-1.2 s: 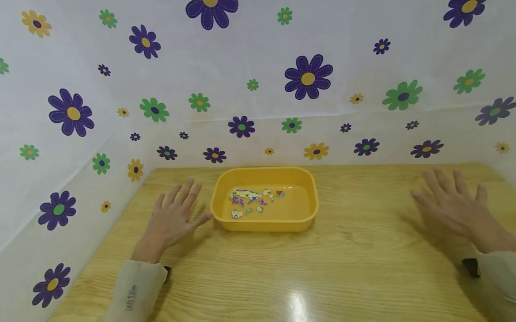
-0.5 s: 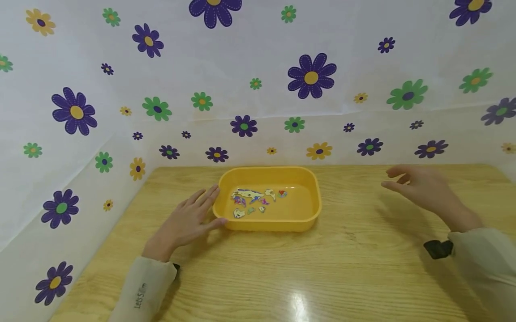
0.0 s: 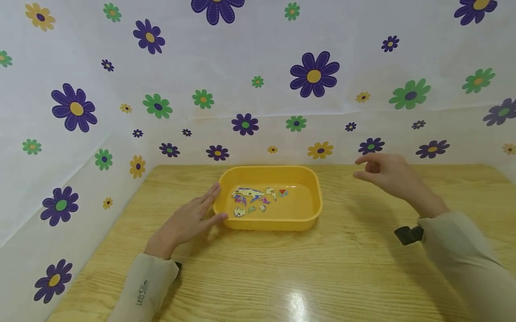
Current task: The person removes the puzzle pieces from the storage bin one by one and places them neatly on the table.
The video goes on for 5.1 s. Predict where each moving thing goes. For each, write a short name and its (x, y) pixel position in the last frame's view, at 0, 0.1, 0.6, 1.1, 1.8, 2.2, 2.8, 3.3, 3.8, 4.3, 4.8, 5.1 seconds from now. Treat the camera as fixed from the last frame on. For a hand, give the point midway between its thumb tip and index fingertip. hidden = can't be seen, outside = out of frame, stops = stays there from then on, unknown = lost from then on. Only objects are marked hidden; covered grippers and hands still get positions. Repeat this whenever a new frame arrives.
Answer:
right hand: (352, 170) (349, 170) (334, 167) (316, 164) (296, 169) (288, 175) (283, 183) (286, 187) (285, 190) (283, 192) (284, 193) (288, 193)

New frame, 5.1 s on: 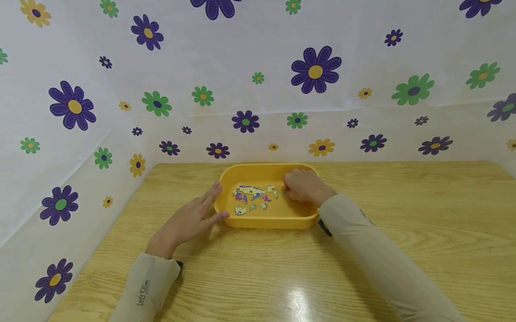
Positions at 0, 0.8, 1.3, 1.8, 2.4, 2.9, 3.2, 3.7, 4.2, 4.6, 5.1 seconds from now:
red and blue puzzle piece: (285, 190) (286, 179) (295, 173) (313, 169) (337, 169) (351, 181) (352, 184) stops
right hand: (289, 190) (285, 181) (296, 174) (313, 171) (335, 171) (348, 183) (352, 183) (344, 176) (333, 167) (313, 168) (292, 173)

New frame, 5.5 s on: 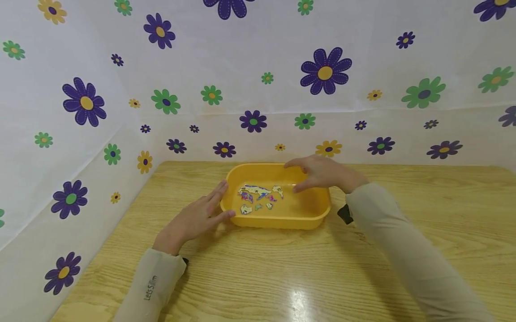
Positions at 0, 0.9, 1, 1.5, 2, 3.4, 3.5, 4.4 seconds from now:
cream patterned puzzle piece: (277, 190) (277, 190) (277, 190) (277, 190) (278, 192) (278, 192) (278, 192) (290, 183)
right hand: (288, 178) (280, 190) (279, 189) (279, 190) (279, 192) (278, 197) (279, 198) (289, 187)

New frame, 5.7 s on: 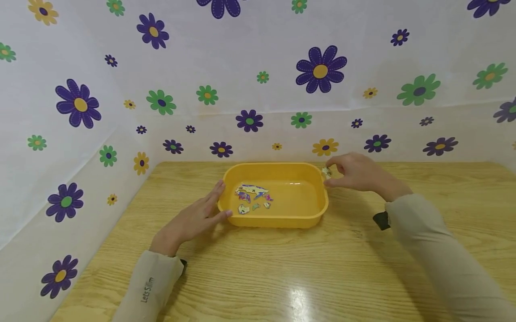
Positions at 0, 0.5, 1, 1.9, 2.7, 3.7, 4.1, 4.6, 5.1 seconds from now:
cream patterned puzzle piece: (327, 173) (347, 173) (361, 173) (369, 180) (369, 183) stops
right hand: (324, 177) (343, 175) (358, 176) (366, 183) (368, 183) (343, 167) (324, 163) (297, 163) (278, 168)

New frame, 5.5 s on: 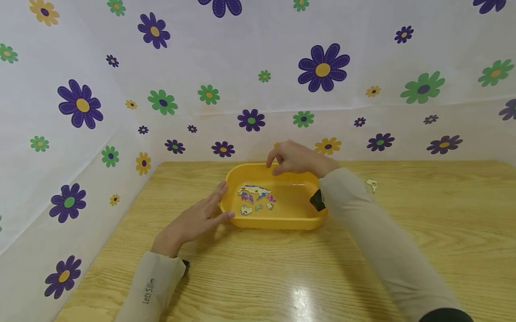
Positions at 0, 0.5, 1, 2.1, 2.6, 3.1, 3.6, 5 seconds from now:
pink and purple puzzle piece: (271, 199) (271, 199) (271, 199) (271, 198) (273, 199) (273, 198) (271, 191) (292, 175)
right hand: (271, 171) (272, 183) (274, 192) (274, 199) (277, 197) (277, 198) (273, 190) (292, 176)

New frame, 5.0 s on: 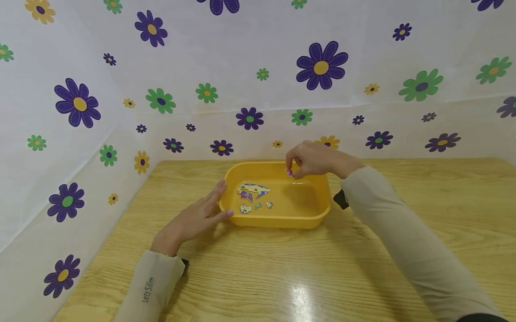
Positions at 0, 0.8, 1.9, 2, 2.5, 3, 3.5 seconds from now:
pink and purple puzzle piece: (290, 174) (321, 170) (366, 173) (369, 174) (380, 178) (383, 183) (383, 184)
right hand: (291, 174) (321, 173) (364, 176) (367, 177) (378, 181) (382, 181) (373, 171)

